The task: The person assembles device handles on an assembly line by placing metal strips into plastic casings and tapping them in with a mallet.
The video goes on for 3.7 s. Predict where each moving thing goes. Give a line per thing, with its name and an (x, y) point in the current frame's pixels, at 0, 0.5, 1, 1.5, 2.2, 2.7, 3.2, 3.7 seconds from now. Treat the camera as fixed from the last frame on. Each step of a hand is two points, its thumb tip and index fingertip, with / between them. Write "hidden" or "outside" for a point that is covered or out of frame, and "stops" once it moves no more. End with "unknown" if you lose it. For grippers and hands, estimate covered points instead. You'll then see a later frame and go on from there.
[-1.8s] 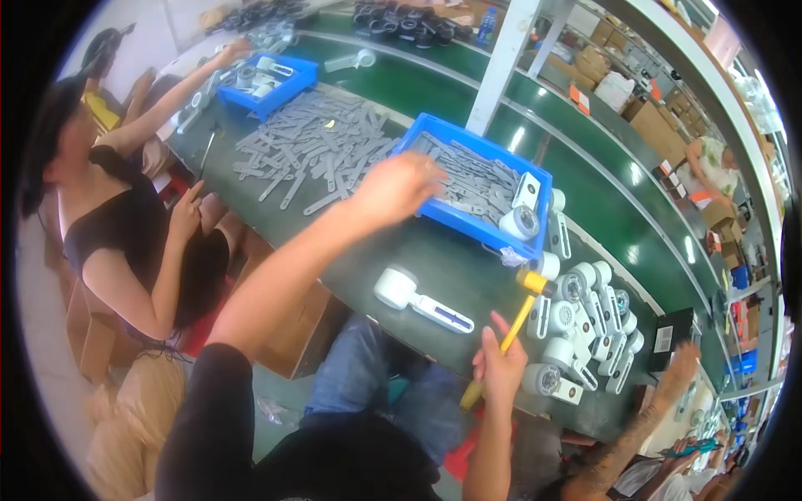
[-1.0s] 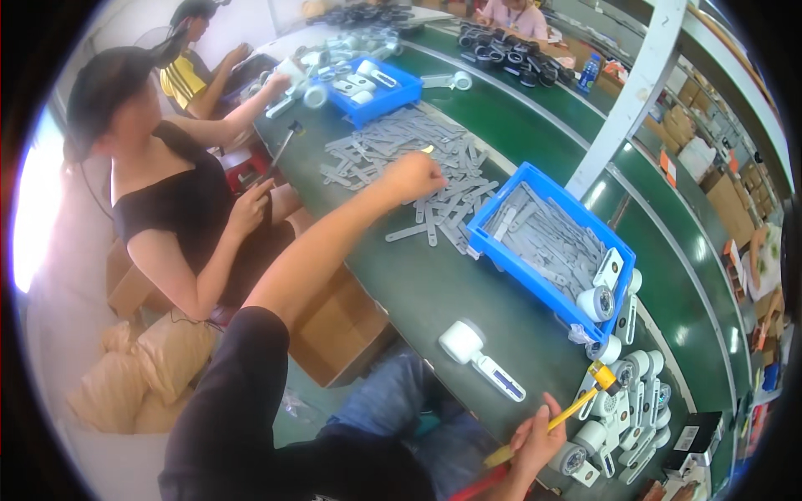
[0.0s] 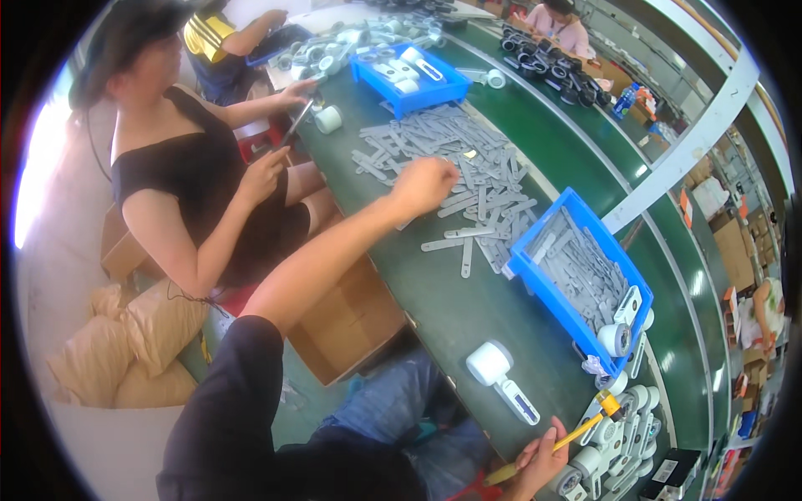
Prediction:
yellow mallet: (576, 433) (576, 431) (575, 439) (537, 454) (559, 407) (545, 412) stops
gray metal strip: hidden hidden (482, 199) (497, 452) (514, 399) stops
left hand: (451, 185)/(453, 177) (462, 203)/(469, 201) (479, 195)/(486, 187) (501, 449)/(538, 414) (498, 395)/(517, 375) (496, 400)/(509, 386) (496, 399)/(513, 387) (501, 400)/(515, 402)
right hand: (553, 430)/(553, 420) (547, 428)/(548, 418) (550, 433)/(549, 423) (497, 454)/(500, 444) (528, 414)/(528, 404) (532, 410)/(519, 400) stops

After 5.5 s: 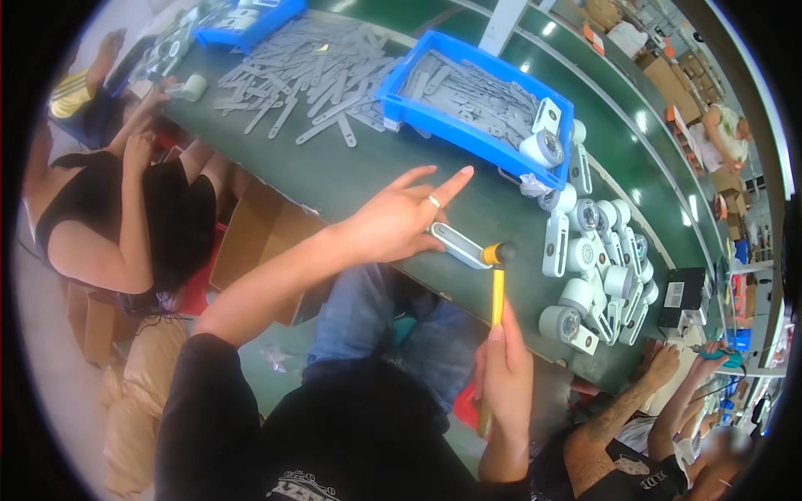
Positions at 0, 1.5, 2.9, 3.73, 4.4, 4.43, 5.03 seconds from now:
yellow mallet: (497, 307) (505, 284) (518, 273) (504, 280) (515, 276) (516, 275) (533, 290)
white handheld fan casing: (439, 234) (437, 23) (387, 1) stops
white handheld fan casing: (571, 331) (571, 331) (477, 257) (465, 248) (462, 239) (463, 238) (454, 236)
gray metal strip: (461, 245) (451, 21) hidden hidden hidden hidden hidden
left hand: (436, 247)/(470, 171) (435, 19)/(430, 7) (450, 223)/(455, 208) (474, 277)/(481, 263) (478, 270)/(478, 254) (477, 271)/(479, 254) (319, 121)/(315, 115)
right hand: (491, 328)/(498, 295) (497, 294)/(491, 279) (500, 292)/(516, 275) (490, 294)/(497, 277) (493, 287)/(493, 270) (493, 288)/(493, 271) (506, 293)/(510, 275)

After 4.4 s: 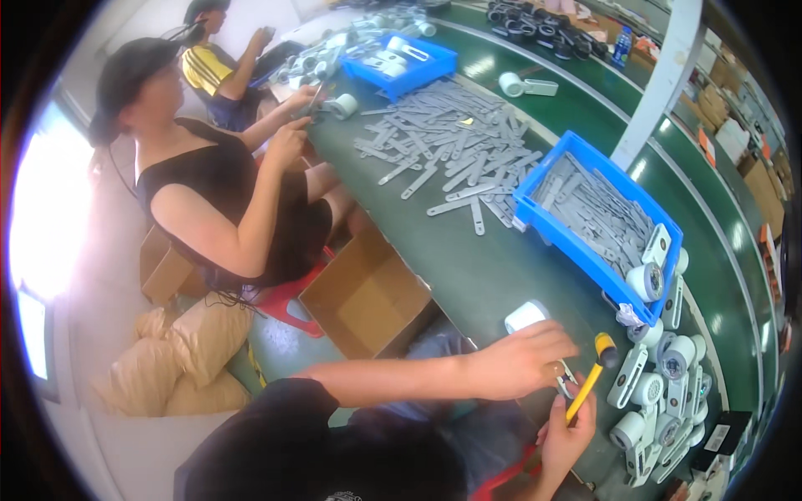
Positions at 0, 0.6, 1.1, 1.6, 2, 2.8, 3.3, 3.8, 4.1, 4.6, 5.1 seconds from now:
yellow mallet: (583, 393) (593, 411) (592, 408) (602, 430) (564, 442) (587, 370) (589, 389) (587, 383) (596, 412) (571, 444) (585, 445)
gray metal strip: (449, 205) (450, 202) (442, 195) (498, 312) (530, 421) (552, 367) (552, 374) (552, 371) (559, 373) stops
left hand: (551, 382)/(558, 368) (448, 196)/(445, 188) (425, 198)/(421, 194) (491, 302)/(501, 303) (526, 407)/(536, 402) (539, 367)/(548, 351) (534, 369)/(545, 354) (541, 374)/(560, 369) (542, 367)/(558, 365) (543, 369)/(560, 366) (546, 368)/(566, 364)
right hand: (559, 400)/(564, 384) (568, 408)/(577, 391) (571, 405)/(580, 388) (574, 423)/(588, 403) (533, 437)/(537, 427) (564, 381)/(567, 369) (572, 380)/(558, 372) (569, 373)/(559, 367) (587, 420)/(596, 396) (552, 453)/(573, 425) (558, 435)/(593, 415)

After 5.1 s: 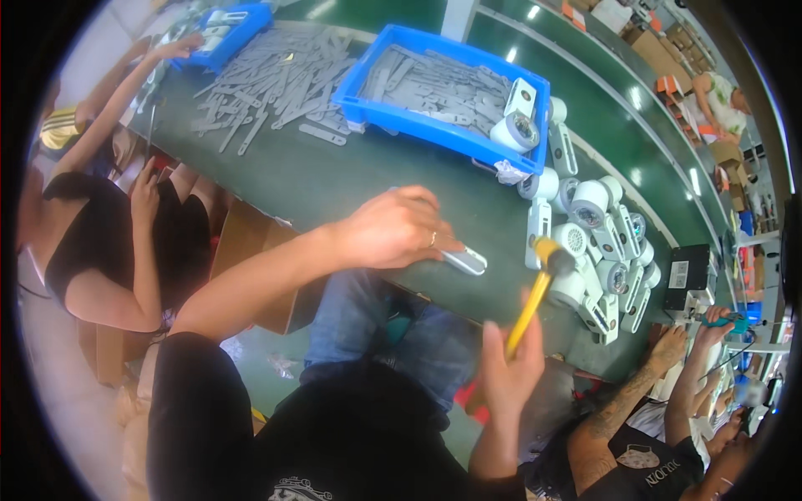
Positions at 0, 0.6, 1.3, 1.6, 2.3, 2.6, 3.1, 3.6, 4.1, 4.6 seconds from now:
yellow mallet: (524, 319) (508, 286) (467, 276) (438, 269) (492, 282) (485, 280) (491, 278) (485, 279) (466, 280) (450, 277)
white handheld fan casing: (441, 245) (445, 197) (455, 233) stops
gray metal strip: (462, 258) (428, 213) (435, 231) (435, 228) (443, 230) (444, 232) (441, 231) (440, 229) (431, 230) (433, 230)
left hand: (441, 255)/(459, 244) (420, 241)/(414, 185) (422, 245)/(407, 155) (424, 245)/(407, 154) (419, 246)/(432, 230) (420, 248)/(430, 231) (417, 245)/(435, 233) (422, 244)/(435, 231) (427, 244)/(416, 157) (428, 249)/(408, 156)
right hand: (488, 319)/(517, 286) (498, 305)/(504, 276) (456, 308)/(469, 265) (437, 298)/(452, 258) (486, 309)/(507, 272) (481, 309)/(501, 271) (486, 305)/(506, 269) (479, 304)/(496, 271) (459, 308)/(474, 269) (438, 311)/(455, 265)

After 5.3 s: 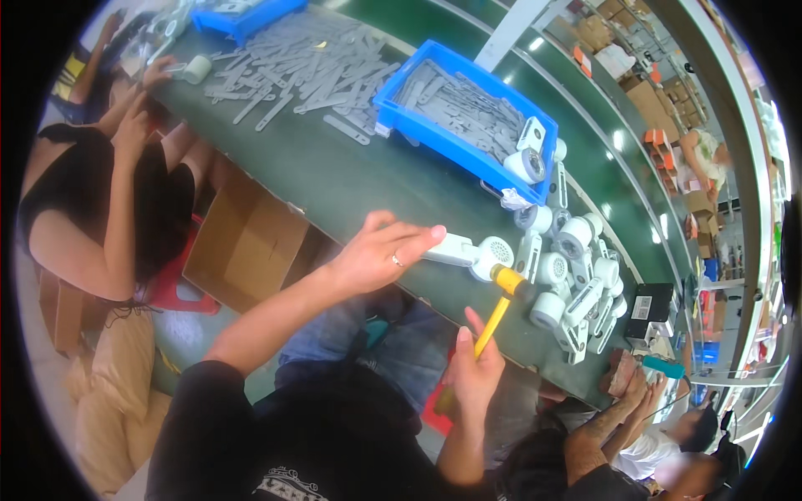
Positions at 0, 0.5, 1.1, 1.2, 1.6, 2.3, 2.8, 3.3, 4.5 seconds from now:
yellow mallet: (490, 328) (488, 288) (525, 323) (506, 322) (519, 295) (495, 272) (495, 270) (494, 282) (507, 326)
white handheld fan casing: (466, 254) (457, 241) (430, 253) (430, 253) (430, 253) (440, 255) (443, 254) (443, 252) (454, 251)
gray metal strip: (347, 129) (347, 129) (353, 145) (403, 228) (473, 275) (457, 267) (455, 265) (460, 268) (457, 279)
left hand: (418, 254)/(443, 228) (437, 272)/(434, 234) (356, 152)/(356, 148) (394, 226)/(390, 218) (425, 267)/(438, 233) (435, 268)/(438, 250) (435, 263)/(444, 247) (435, 260)/(456, 258) (451, 261)/(462, 256)
right hand: (460, 328)/(468, 310) (460, 291)/(468, 274) (495, 310)/(500, 293) (478, 318)/(480, 300) (486, 290)/(482, 280) (474, 271)/(466, 266) (471, 267)/(458, 265) (480, 276)/(471, 265) (492, 342)/(507, 310)

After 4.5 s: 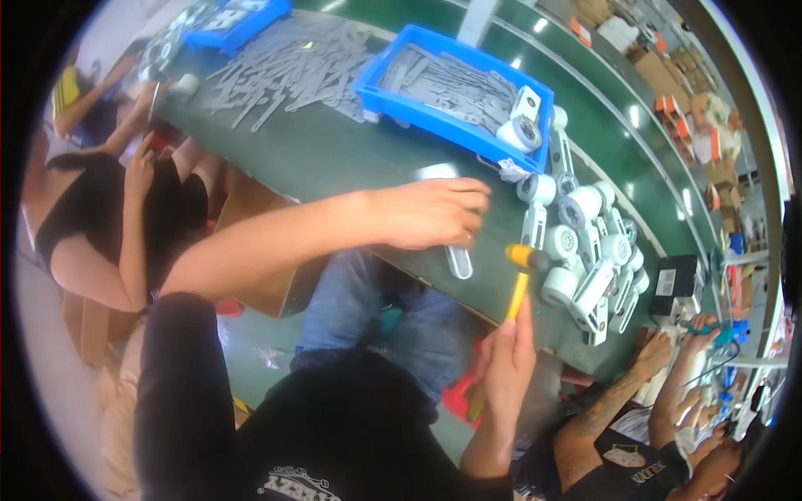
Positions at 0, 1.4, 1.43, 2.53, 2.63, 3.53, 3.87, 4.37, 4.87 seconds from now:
yellow mallet: (515, 303) (449, 255) (451, 257) (506, 267) (506, 271) (553, 373) (550, 352) (484, 251) (518, 277)
white handheld fan casing: (450, 225) (479, 226) (478, 225) (305, 86) (339, 42) outside stops
white handheld fan casing: (575, 304) (575, 304) (575, 304) (575, 304) (575, 304) (569, 307) (514, 291) (412, 213) (412, 213)
gray metal strip: (459, 256) (445, 220) (444, 219) (281, 97) (324, 45) hidden hidden hidden hidden
left hand: (451, 238)/(463, 232) (436, 230)/(425, 143) (435, 230)/(424, 143) (261, 119)/(259, 96) (311, 60)/(306, 44) (535, 319)/(567, 287) (473, 281)/(515, 257) (377, 192)/(397, 139) (423, 64)/(417, 62)
right hand: (498, 320)/(515, 286) (453, 286)/(468, 239) (451, 283)/(463, 239) (502, 282)/(516, 251) (500, 287)/(516, 255) (540, 351)/(541, 341) (538, 340)/(551, 325) (466, 253)/(473, 236) (490, 271)/(493, 257)

